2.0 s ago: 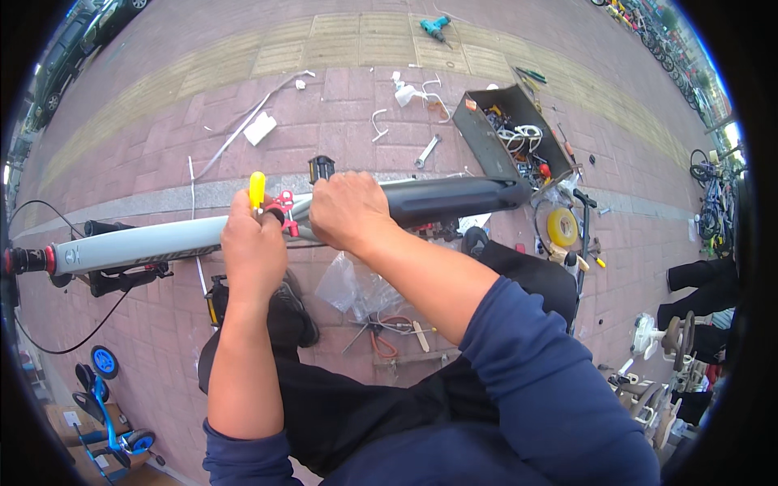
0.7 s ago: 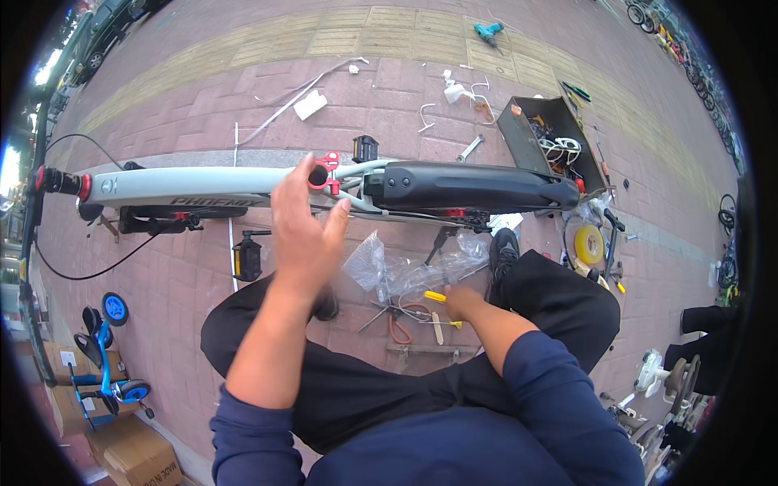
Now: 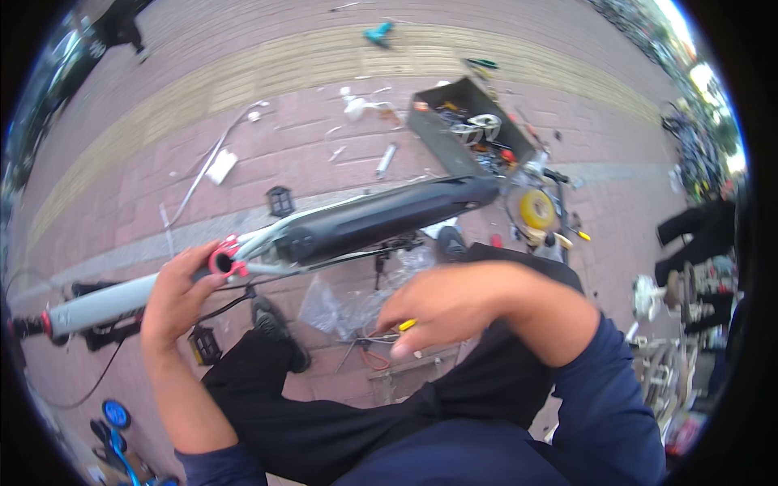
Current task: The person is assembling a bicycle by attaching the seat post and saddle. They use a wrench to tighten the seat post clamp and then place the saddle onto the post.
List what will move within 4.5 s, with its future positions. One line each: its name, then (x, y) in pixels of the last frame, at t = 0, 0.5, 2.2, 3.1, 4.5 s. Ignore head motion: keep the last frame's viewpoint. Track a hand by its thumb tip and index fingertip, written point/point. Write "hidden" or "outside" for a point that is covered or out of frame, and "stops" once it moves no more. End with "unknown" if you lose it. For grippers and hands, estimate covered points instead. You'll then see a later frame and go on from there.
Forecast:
black seat post: hidden (489, 292) (325, 231) (309, 259) (310, 209)
brown paper sleeve: hidden (489, 292) (299, 212) (270, 216) (373, 288)
red seat post clamp: (227, 260) (194, 272) hidden hidden hidden
left hand: (219, 283)/(223, 245) (179, 278)/(192, 258) (207, 249)/(225, 245) (203, 238)/(200, 230) (239, 269)/(227, 248)
right hand: (398, 345)/(391, 326) (521, 299)/(518, 307) (303, 281)/(317, 286) (290, 320)/(286, 287) (222, 280)/(212, 247)

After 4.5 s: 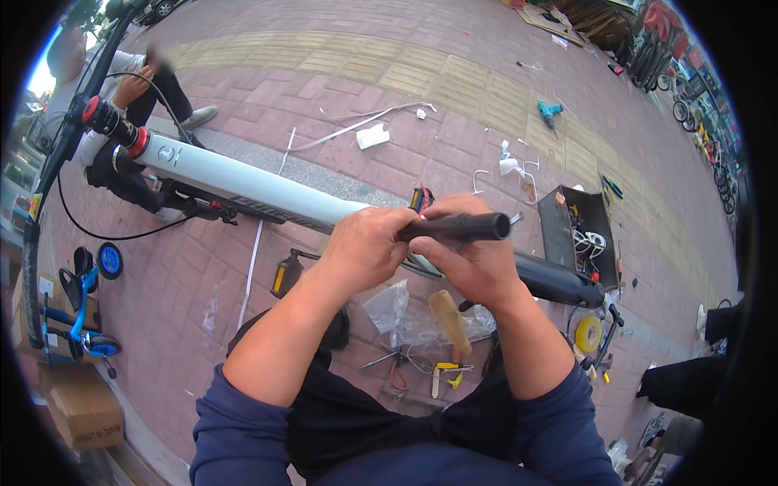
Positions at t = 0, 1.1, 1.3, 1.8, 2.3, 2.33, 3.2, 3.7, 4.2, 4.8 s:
black seat post: (452, 227) (427, 230) (420, 232) (400, 227) (383, 225) (380, 224) (357, 205) (352, 208) (347, 205) (353, 209)
left hand: (411, 242)/(414, 219) (419, 248)/(408, 214) (418, 249)/(404, 216) (415, 250)/(400, 214) (412, 249)/(397, 216) (412, 248)/(397, 216) (406, 245)/(391, 219) stops
right hand: (418, 246)/(431, 215) (401, 201)/(409, 199) (417, 213)/(427, 217) (402, 206)/(416, 217) (387, 200)/(395, 197) (380, 198)/(388, 196) (405, 207)/(416, 202) (407, 214)/(413, 225) (406, 207)/(408, 201) (411, 215)/(424, 222)

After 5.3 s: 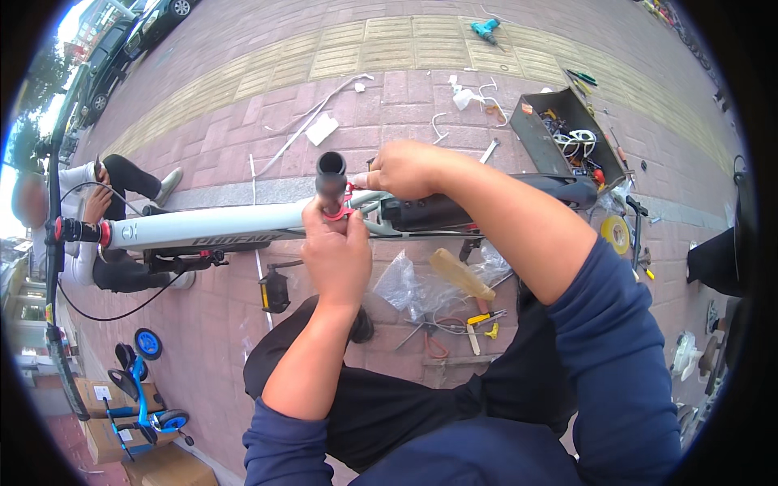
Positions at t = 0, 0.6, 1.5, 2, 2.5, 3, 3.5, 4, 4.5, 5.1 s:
black seat post: (331, 183) (341, 190) (336, 190) (338, 194) (340, 198) (349, 234) (314, 206) (305, 204) (297, 211) (306, 210)
red seat post clamp: (340, 207) (334, 220) (327, 217) (325, 219) (322, 221) (327, 220) (331, 219) (331, 206) stops
left hand: (352, 216)/(327, 205) (353, 220)/(336, 207) (346, 213)/(332, 198) (348, 217)/(340, 207) (351, 219)/(338, 203) (343, 237)/(338, 210) (330, 220)/(321, 211) (325, 225)/(318, 216) (321, 232)/(318, 212) (324, 239)/(354, 176)
right hand: (354, 181)/(382, 183) (345, 139)/(347, 167) (347, 101)/(340, 124) (204, 162)/(249, 99) (367, 133)/(355, 149) (292, 196)/(294, 202) (307, 187)/(328, 196) (338, 187)/(360, 186) (331, 192)/(328, 210) (336, 218)/(345, 210)

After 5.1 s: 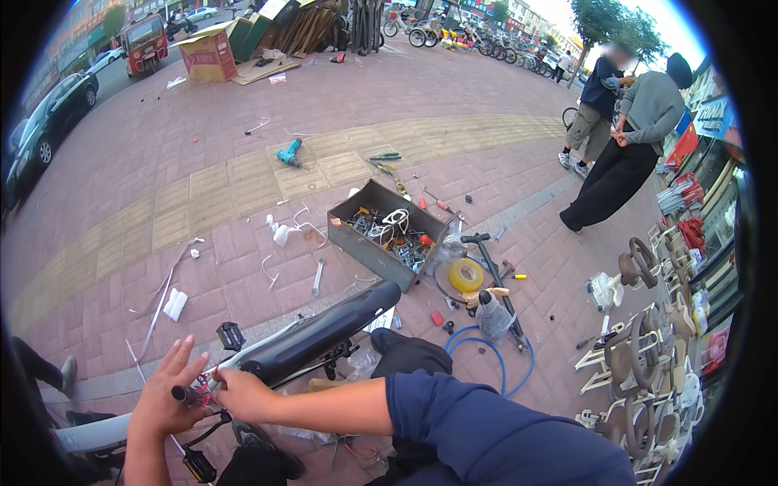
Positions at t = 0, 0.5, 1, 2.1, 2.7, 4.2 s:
black seat post: (186, 395) (188, 406) (215, 401) (199, 386) (163, 391) (191, 382)
black bicycle saddle: (492, 316) (492, 316) (492, 316) (492, 316) (492, 316) (420, 308)
bubble wrap bag: (494, 320) (494, 320) (494, 320) (494, 320) (494, 320) (398, 325)
silver-gray bicycle: (112, 431) (154, 417) (156, 410) (146, 421) (124, 433) (150, 405)
left hand: (210, 412)/(207, 359) (196, 404)/(230, 374) (210, 403)/(223, 376) (207, 385)/(197, 379) (178, 378)/(158, 368) (388, 411)/(353, 380)
right hand: (212, 392)/(216, 382) (198, 421)/(185, 393) (204, 410)/(195, 390) (190, 396)/(192, 381) (392, 305)/(388, 295) (489, 382)/(492, 327)

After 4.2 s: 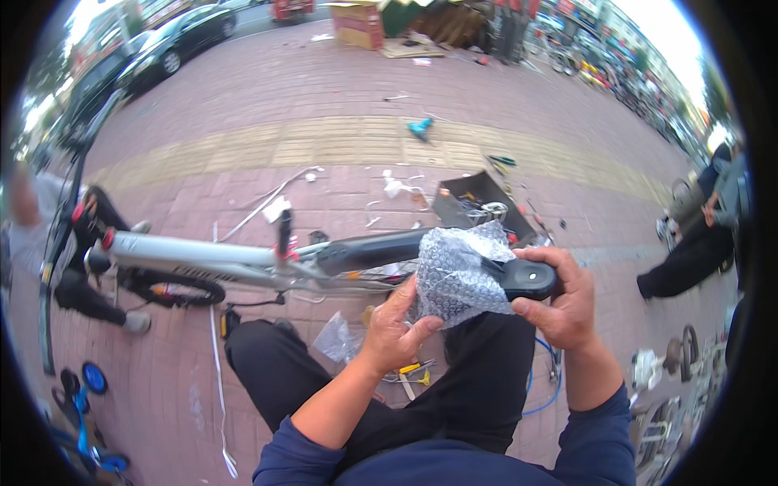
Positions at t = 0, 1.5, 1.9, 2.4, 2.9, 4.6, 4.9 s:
black seat post: (284, 233) (284, 233) (292, 229) (276, 237) (268, 247) stops
black bicycle saddle: (484, 277) (398, 245) (357, 192) (301, 211) (321, 202) (304, 211) (294, 211)
bubble wrap bag: (462, 273) (339, 336) stops
left hand: (428, 313)/(414, 277) (343, 277)/(343, 245) (300, 240)/(293, 216) (288, 235)/(294, 225) (229, 176)/(232, 176) (253, 176)/(245, 195) (222, 220)/(215, 207)
right hand: (516, 300)/(531, 253) (341, 245)/(359, 212) (284, 187)/(307, 163) (239, 225)/(257, 185) (364, 168)/(337, 189) (334, 190)/(323, 198) (344, 177)/(332, 198)

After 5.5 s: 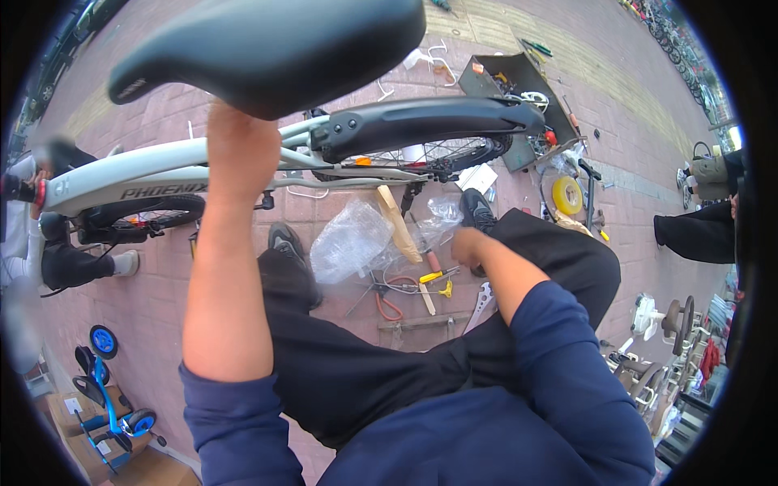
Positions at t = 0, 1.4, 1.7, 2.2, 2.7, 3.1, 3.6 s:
silver wrench: hidden (460, 329) (449, 268) (387, 106) (400, 80) (392, 123) (317, 161)
left hand: (273, 94)/(273, 79) (253, 88)/(248, 68) (268, 54)/(271, 21) (284, 63)/(291, 38) (260, 64)/(262, 34) (258, 76)/(261, 42) (274, 103)/(286, 78)
right hand: (461, 260)/(463, 257) (465, 292)/(461, 296) (451, 276)/(451, 288) (450, 149)/(457, 157) (472, 108)/(483, 113) (397, 144)/(406, 126) (276, 161)/(282, 191)

